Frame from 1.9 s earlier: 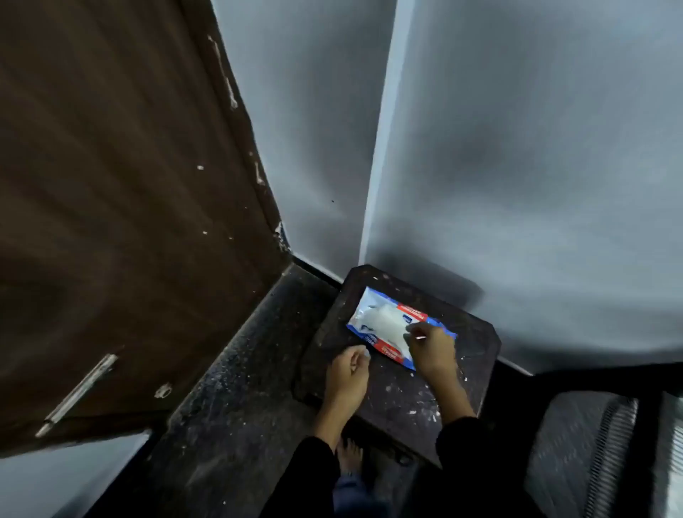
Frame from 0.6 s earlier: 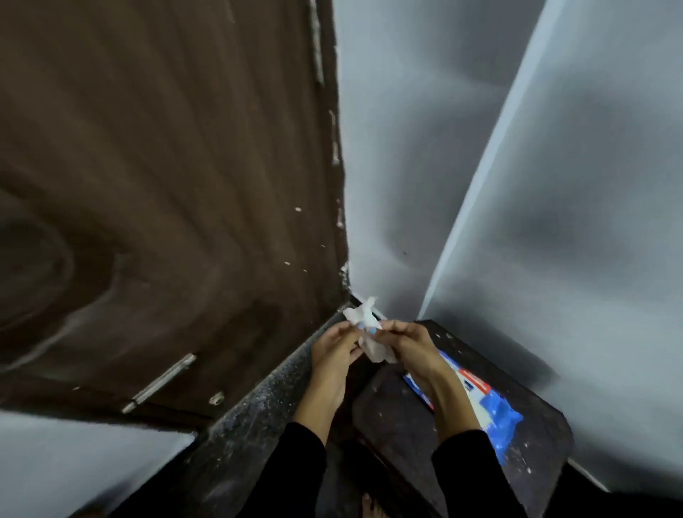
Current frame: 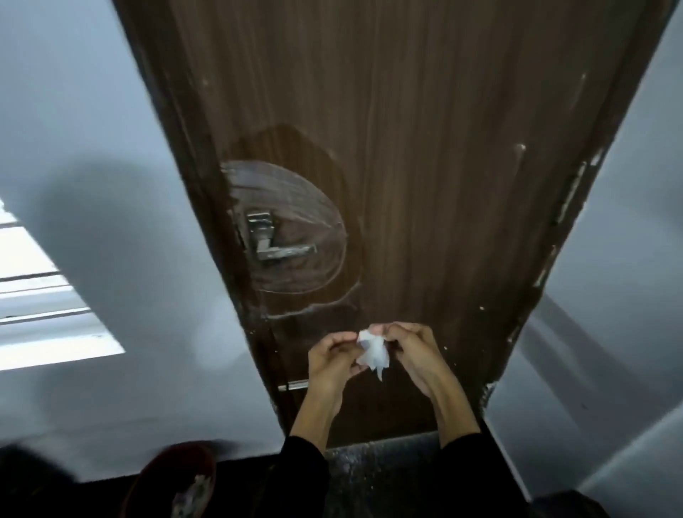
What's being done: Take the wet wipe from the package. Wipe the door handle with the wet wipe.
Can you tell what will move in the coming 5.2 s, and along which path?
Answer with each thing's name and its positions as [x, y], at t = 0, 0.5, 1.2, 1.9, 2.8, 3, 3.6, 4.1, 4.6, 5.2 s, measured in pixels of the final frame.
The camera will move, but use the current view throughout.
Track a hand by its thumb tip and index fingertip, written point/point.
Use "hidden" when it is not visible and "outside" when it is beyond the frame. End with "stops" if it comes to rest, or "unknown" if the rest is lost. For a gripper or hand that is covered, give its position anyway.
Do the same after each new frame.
white wet wipe: [374, 352] [306, 305] [279, 247] [280, 246] [291, 245] [309, 244] [256, 246] [260, 250] [258, 248] hidden
left hand: [364, 348]/[359, 339] [297, 312]/[295, 297] [254, 266]/[256, 246] [260, 273]/[258, 249] [246, 254]/[258, 248] [237, 250]/[258, 247] [230, 252]/[261, 250] [227, 261]/[252, 259] [226, 261]/[251, 257] [215, 259]/[241, 256]
right hand: [376, 332]/[369, 331] [310, 296]/[311, 288] [270, 261]/[272, 251] [277, 256]/[276, 246] [290, 262]/[289, 245] [308, 256]/[309, 241] [258, 250]/[254, 238] [268, 254]/[256, 238] [266, 264]/[257, 244] [267, 266]/[262, 249]

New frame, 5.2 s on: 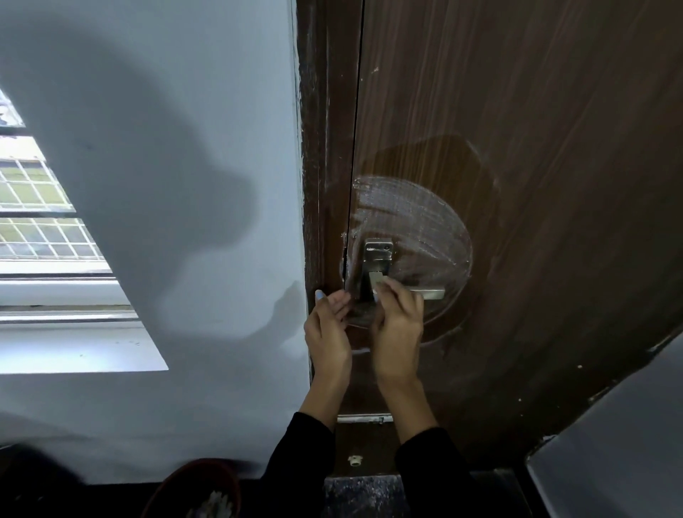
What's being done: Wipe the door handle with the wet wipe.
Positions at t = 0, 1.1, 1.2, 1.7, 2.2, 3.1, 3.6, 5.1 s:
white wet wipe: hidden [369, 298] [363, 292] [380, 255] [368, 265] [364, 250] hidden [377, 260]
left hand: [318, 293]/[343, 288] [303, 280]/[335, 277] [304, 281]/[338, 277] [318, 273]/[348, 270] [312, 275]/[342, 272] [310, 261]/[342, 260] [309, 251]/[341, 249] [312, 254]/[343, 254]
right hand: [380, 308]/[376, 285] [377, 309]/[381, 297] [364, 304]/[364, 295] [382, 262]/[382, 248] [374, 280]/[367, 258] [370, 276]/[363, 251] [382, 268]/[376, 243] [383, 276]/[373, 259]

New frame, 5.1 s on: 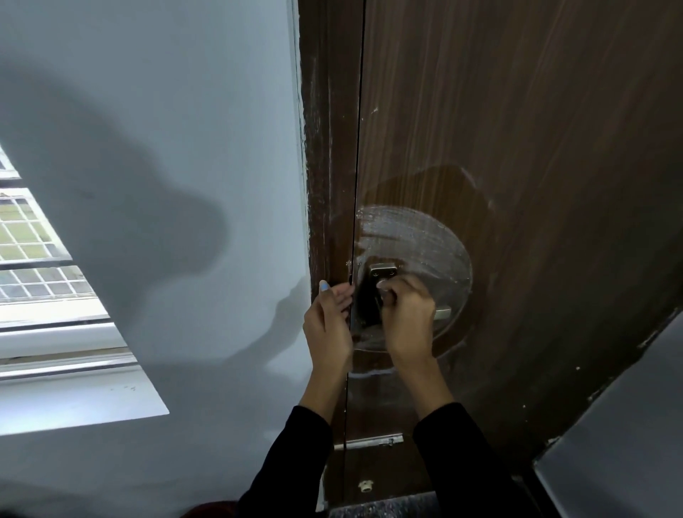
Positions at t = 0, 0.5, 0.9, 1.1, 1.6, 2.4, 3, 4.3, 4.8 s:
white wet wipe: [382, 285] [373, 287] [381, 294] [376, 295] [371, 307] [364, 326] [391, 321] [401, 309] [406, 309]
left hand: [321, 285]/[349, 282] [322, 294]/[349, 292] [316, 297]/[346, 296] [309, 301]/[341, 299] [300, 310]/[334, 307] [312, 313]/[341, 311] [318, 308]/[348, 306] [354, 310]/[375, 301] [355, 309]/[373, 302]
right hand: [390, 300]/[379, 284] [376, 309]/[372, 292] [342, 324]/[360, 292] [343, 333]/[355, 302] [386, 330]/[393, 315] [367, 330]/[366, 325] [394, 320]/[408, 313] [401, 319]/[397, 301] [408, 323]/[405, 302]

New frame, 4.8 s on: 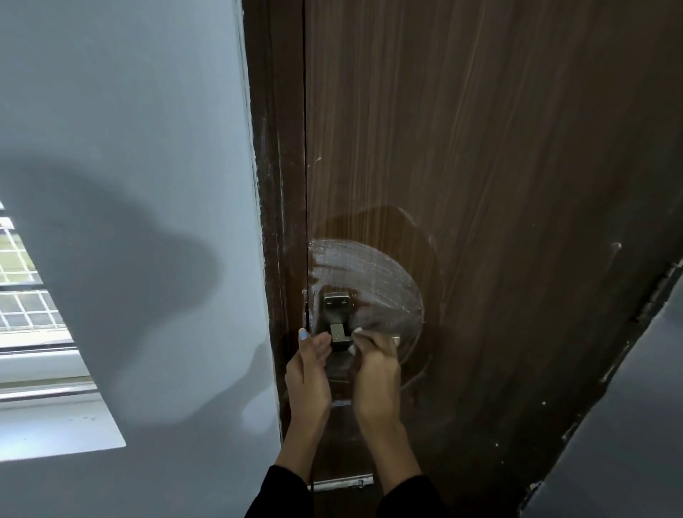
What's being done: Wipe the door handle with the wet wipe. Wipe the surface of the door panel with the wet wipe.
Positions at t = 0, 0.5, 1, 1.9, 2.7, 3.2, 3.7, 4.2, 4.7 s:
white wet wipe: [355, 336] [369, 336] [380, 337] [329, 249] [350, 253] [323, 265] [317, 282] [314, 271] [343, 280]
left hand: [302, 335]/[325, 329] [299, 333]/[324, 330] [300, 332]/[324, 328] [273, 213]/[253, 172] [273, 214]/[252, 174] stops
right hand: [356, 350]/[356, 330] [369, 356]/[366, 334] [381, 357]/[382, 332] [326, 271]/[320, 247] [345, 277]/[341, 252] [324, 288]/[316, 267] [321, 302]/[310, 283] [318, 294]/[307, 274] [343, 302]/[335, 279]

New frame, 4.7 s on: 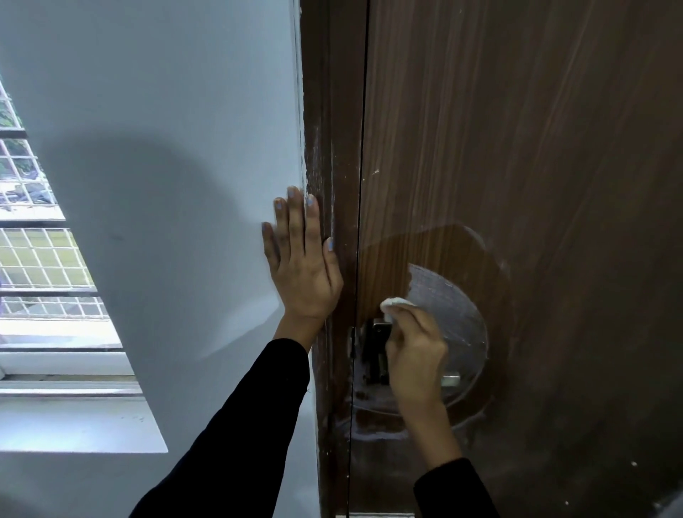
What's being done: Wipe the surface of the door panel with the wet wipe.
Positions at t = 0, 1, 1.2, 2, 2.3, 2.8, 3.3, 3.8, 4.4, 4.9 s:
white wet wipe: [396, 305] [405, 280] [426, 268] [421, 292] [440, 303] [410, 324] [454, 324] [454, 305] [475, 322] [482, 319]
left hand: [322, 234]/[303, 192] [323, 237]/[303, 195] [324, 238]/[304, 195] [325, 243]/[303, 201] [324, 243]/[304, 202] [323, 244]/[300, 204] [329, 244]/[306, 205] [328, 246]/[306, 209] stops
right hand: [395, 330]/[388, 304] [390, 311]/[397, 279] [409, 295]/[416, 265] [414, 314]/[415, 293] [437, 318]/[436, 303] [410, 335]/[404, 325] [456, 334]/[450, 320] [452, 321]/[447, 302] [476, 334]/[478, 316] [479, 330]/[480, 316]

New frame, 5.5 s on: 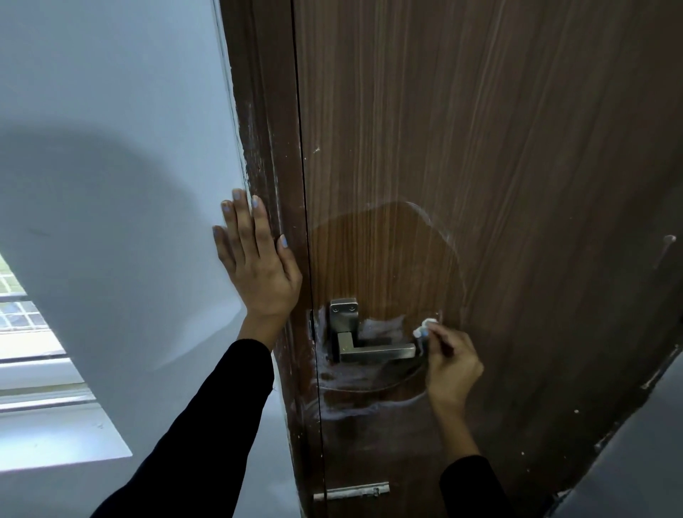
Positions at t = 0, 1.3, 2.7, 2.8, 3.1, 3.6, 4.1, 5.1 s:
white wet wipe: [426, 328] [414, 343] [388, 328] [375, 338] [376, 328] [382, 331] [377, 366] [322, 298]
left hand: [278, 232]/[250, 196] [274, 229]/[248, 197] [276, 230]/[250, 197] [276, 231]/[250, 197] [278, 231]/[250, 196] [276, 231]/[249, 197] [276, 252]/[251, 219] [269, 277]/[255, 239]
right hand: [429, 335]/[430, 321] [417, 354]/[415, 343] [363, 377]/[375, 335] [351, 385]/[366, 349] [353, 381]/[362, 332] [360, 379]/[376, 336] [360, 443]/[362, 371] [285, 354]/[313, 302]

